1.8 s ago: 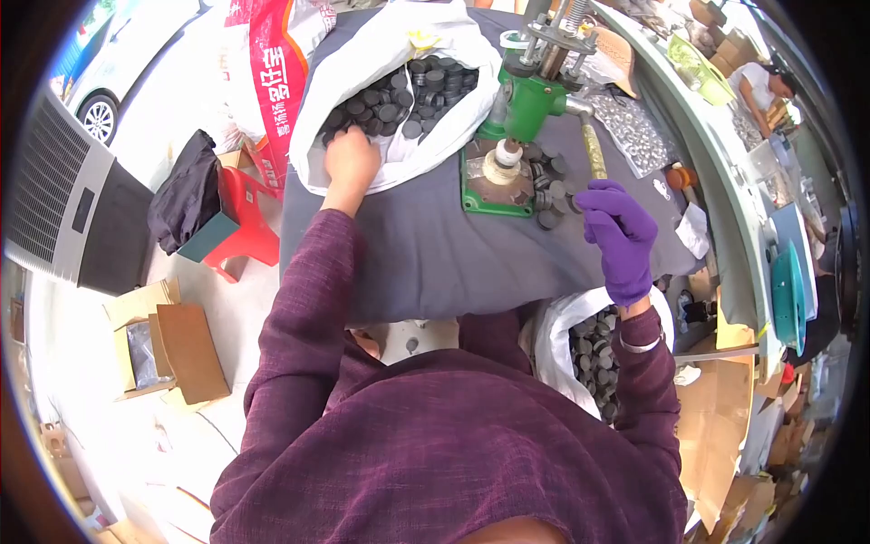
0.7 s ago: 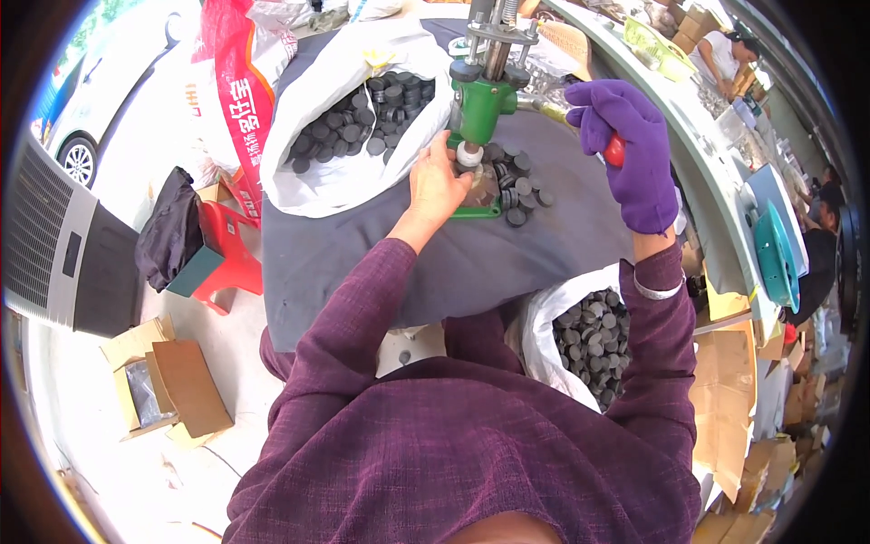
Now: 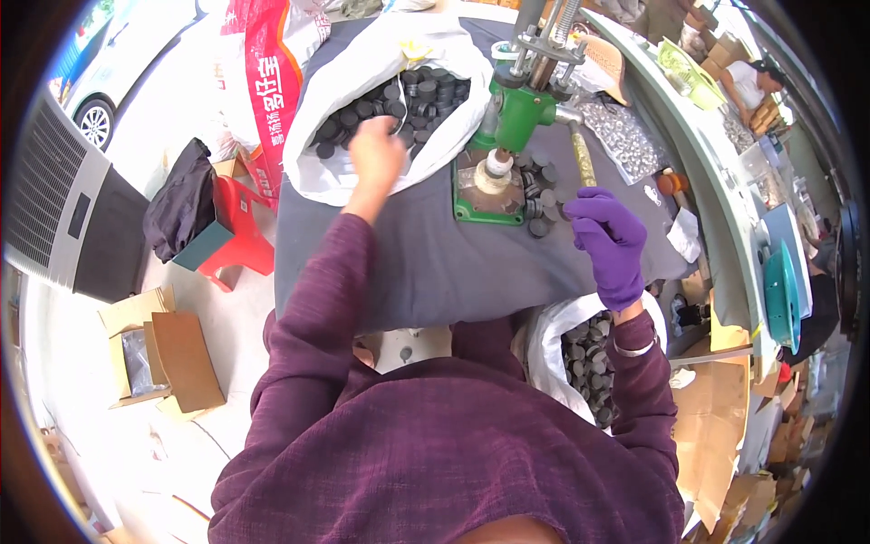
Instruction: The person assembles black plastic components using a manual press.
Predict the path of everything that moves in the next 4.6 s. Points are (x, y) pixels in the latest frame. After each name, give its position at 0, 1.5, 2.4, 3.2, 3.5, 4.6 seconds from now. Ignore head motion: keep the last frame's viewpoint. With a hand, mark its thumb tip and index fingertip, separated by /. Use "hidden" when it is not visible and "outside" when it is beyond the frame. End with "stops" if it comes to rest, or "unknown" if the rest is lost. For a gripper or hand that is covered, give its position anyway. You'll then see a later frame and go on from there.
press lever with red knob: (585, 163) (596, 140) (598, 139) (615, 78) stops
black plastic cap: hidden (426, 206) (441, 208) (476, 220) (498, 232) (500, 261)
left hand: (390, 135)/(391, 121) (425, 221)/(425, 196) (436, 225)/(444, 197) (463, 234)/(481, 202) (473, 239)/(491, 194) (493, 279)/(497, 249)
right hand: (578, 224)/(573, 208) (637, 155)/(610, 144) (643, 149)/(616, 137) (537, 197)/(549, 138) (488, 246)/(491, 206) (488, 274)/(495, 232)

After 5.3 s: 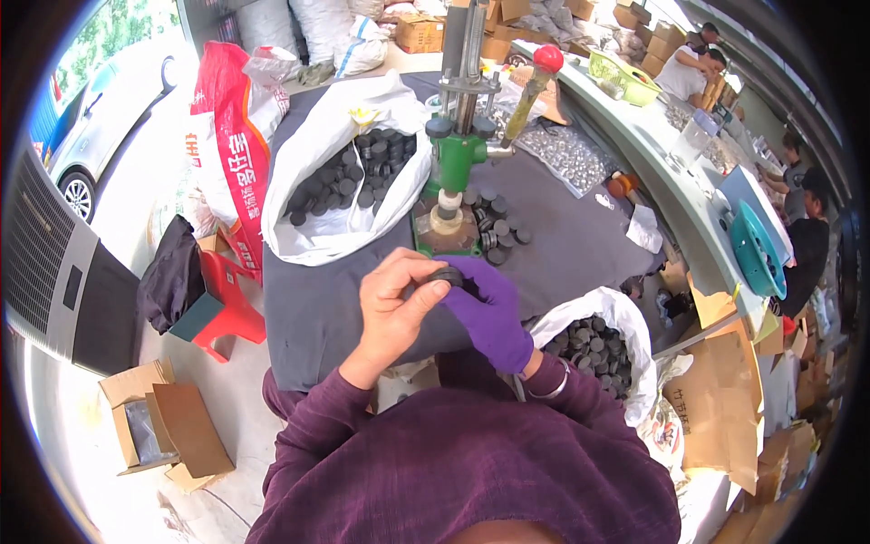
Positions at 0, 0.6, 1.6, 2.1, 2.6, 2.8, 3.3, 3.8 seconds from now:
black plastic cap: (444, 279) (467, 274) hidden hidden hidden hidden hidden hidden
black plastic cap: hidden hidden hidden hidden hidden hidden (386, 204) (434, 221)
left hand: (446, 285)/(443, 270) (463, 276)/(466, 272) (484, 291)/(489, 277) (488, 287)/(489, 278) (487, 269)/(480, 267) (426, 226)/(427, 219) (385, 218)/(383, 203) (438, 230)/(431, 213)
right hand: (443, 292)/(441, 261) (465, 286)/(460, 275) (520, 178)/(520, 178) (535, 164)/(534, 164) (601, 94)/(573, 94) (605, 62)/(580, 53) (548, 24)/(524, 28) (555, 31)/(531, 36)

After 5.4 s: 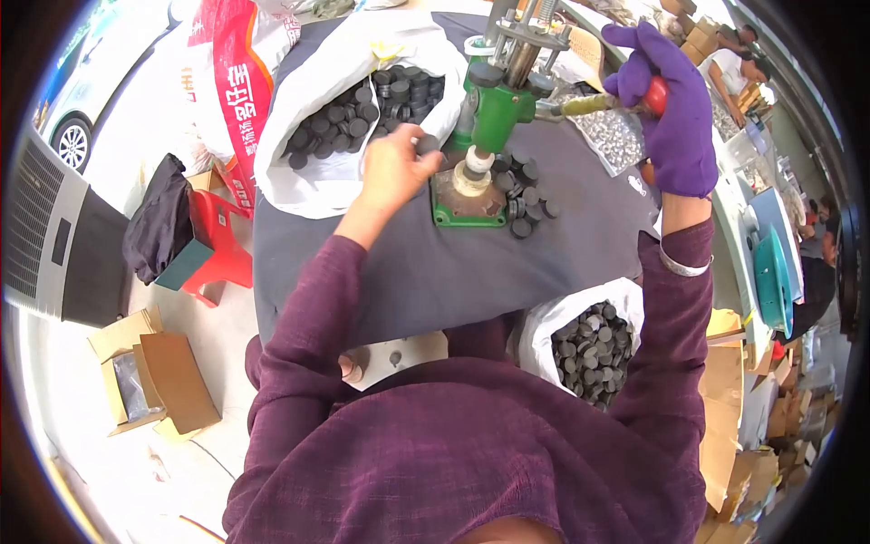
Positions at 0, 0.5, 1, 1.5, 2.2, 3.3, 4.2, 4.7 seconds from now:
press lever with red knob: (593, 103) (587, 122) (564, 165) (582, 119) (586, 111) (590, 115) (573, 132) (580, 112)
black plastic cap: (427, 146) (462, 173) (457, 175) hidden hidden hidden hidden hidden
black plastic cap: hidden hidden hidden hidden (364, 138) (464, 174) hidden hidden
left hand: (435, 157)/(420, 140) (476, 185)/(461, 168) (467, 191)/(455, 165) (340, 137)/(341, 122) (372, 147)/(367, 135) (473, 187)/(447, 133) (337, 141)/(332, 139) (338, 133)/(327, 133)
right hand: (653, 39)/(613, 37) (650, 90)/(614, 75) (584, 218)/(564, 213) (647, 73)/(612, 73) (651, 66)/(614, 55) (657, 61)/(609, 60) (630, 139)/(599, 143) (653, 74)/(613, 78)

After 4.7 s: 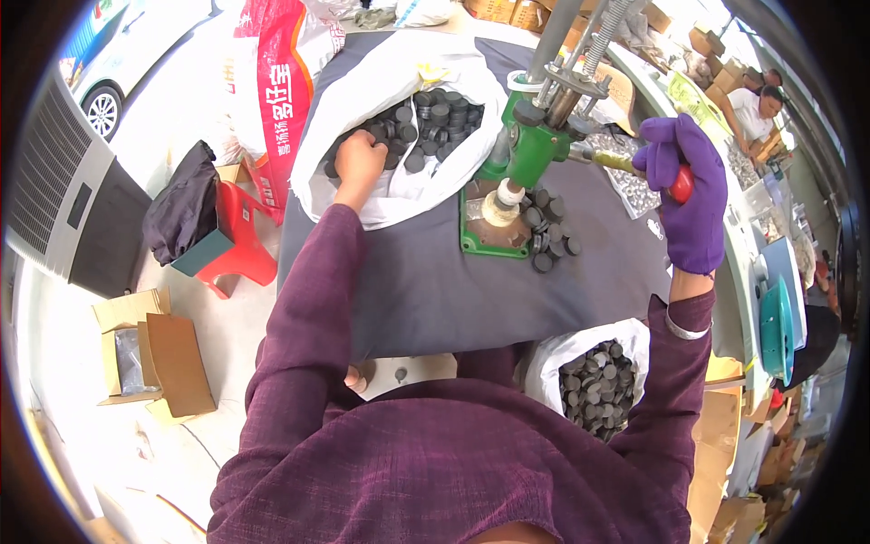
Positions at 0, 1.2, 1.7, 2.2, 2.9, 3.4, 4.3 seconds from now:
press lever with red knob: (618, 162) (622, 165) (622, 166) (621, 165) (590, 198) (631, 160) (624, 162)
black plastic cap: hidden (428, 240) (488, 206) (495, 202) hidden hidden hidden
left hand: (378, 146)/(368, 144) (429, 251)/(438, 224) (493, 218)/(483, 170) (498, 215)/(480, 164) (475, 199)/(474, 173) (370, 171)/(374, 153) (484, 215)/(476, 167)
right hand: (687, 132)/(651, 133) (690, 125)/(647, 119) (696, 130)/(649, 126) (693, 136)/(656, 129) (595, 267)/(582, 262) (679, 110)/(642, 120) (693, 110)/(652, 117)

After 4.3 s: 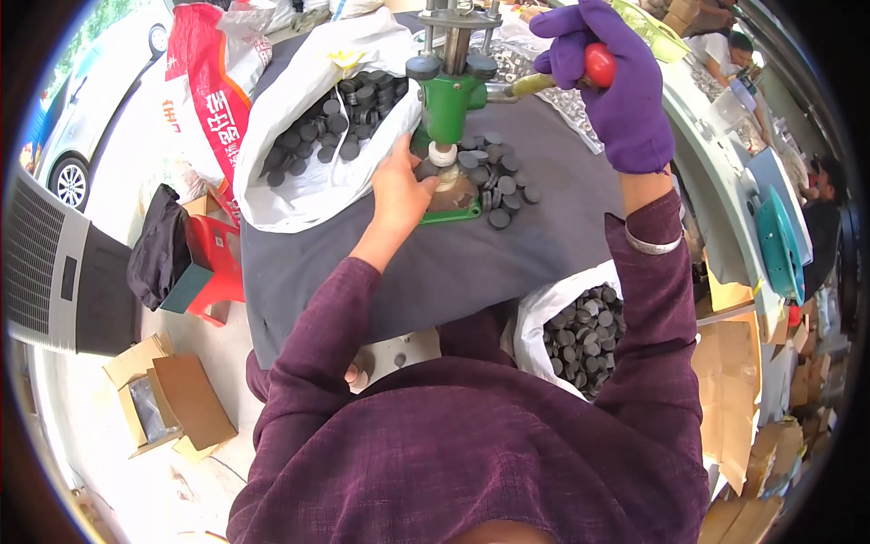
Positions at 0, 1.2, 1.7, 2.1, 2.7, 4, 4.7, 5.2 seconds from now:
press lever with red knob: (534, 84) (521, 89) (519, 86) (528, 87) (537, 91) (529, 95) (517, 141) (533, 70)
black plastic cap: hidden hidden (318, 165) (313, 150) (363, 175) (434, 165) (432, 175) (438, 164)
left hand: (430, 182)/(410, 137) (298, 167)/(289, 144) (316, 160)/(307, 151) (300, 143)/(311, 143) (349, 163)/(361, 172) (447, 176)/(408, 130) (447, 179)/(409, 137) (452, 178)/(418, 136)
right hand: (601, 5)/(553, 27) (607, 38)/(559, 64) (618, 29)/(559, 45) (609, 29)/(560, 46) (610, 30)/(556, 46) (613, 36)/(553, 58) (548, 212)/(536, 215) outside/(554, 6)

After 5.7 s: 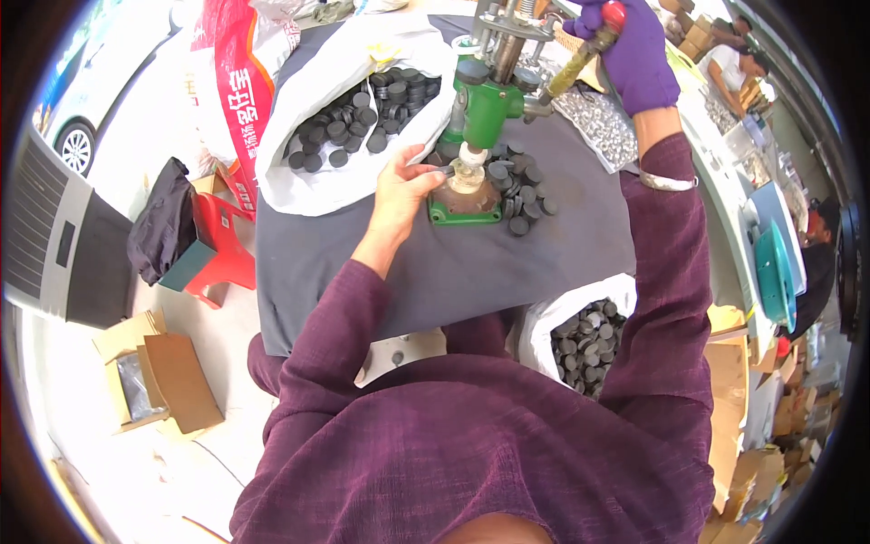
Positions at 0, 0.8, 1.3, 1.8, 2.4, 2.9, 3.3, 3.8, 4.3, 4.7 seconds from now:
pile of black plastic caps: (518, 188) (519, 185) (518, 195) (545, 189) (579, 249) (607, 331) hidden hidden hidden hidden
small bunch of black plastic caps: hidden hidden hidden (527, 167) (527, 167) (527, 167) (504, 161) (519, 190) (513, 199) (534, 201)
left hand: (442, 178)/(424, 148) (506, 247)/(514, 213) (518, 246)/(528, 213) (540, 240)/(550, 197) (569, 273)/(570, 216) (581, 314)/(598, 291) (497, 257)/(504, 241) (495, 250)/(500, 233) stops
right hand: outside (524, 141)/(522, 126) (477, 159)/(472, 144) (550, 156)/(540, 140) (565, 209)/(553, 202) (628, 264)/(615, 256) (488, 152)/(483, 132) (508, 182)/(502, 171) (493, 209)/(499, 196) (513, 207)/(516, 193)

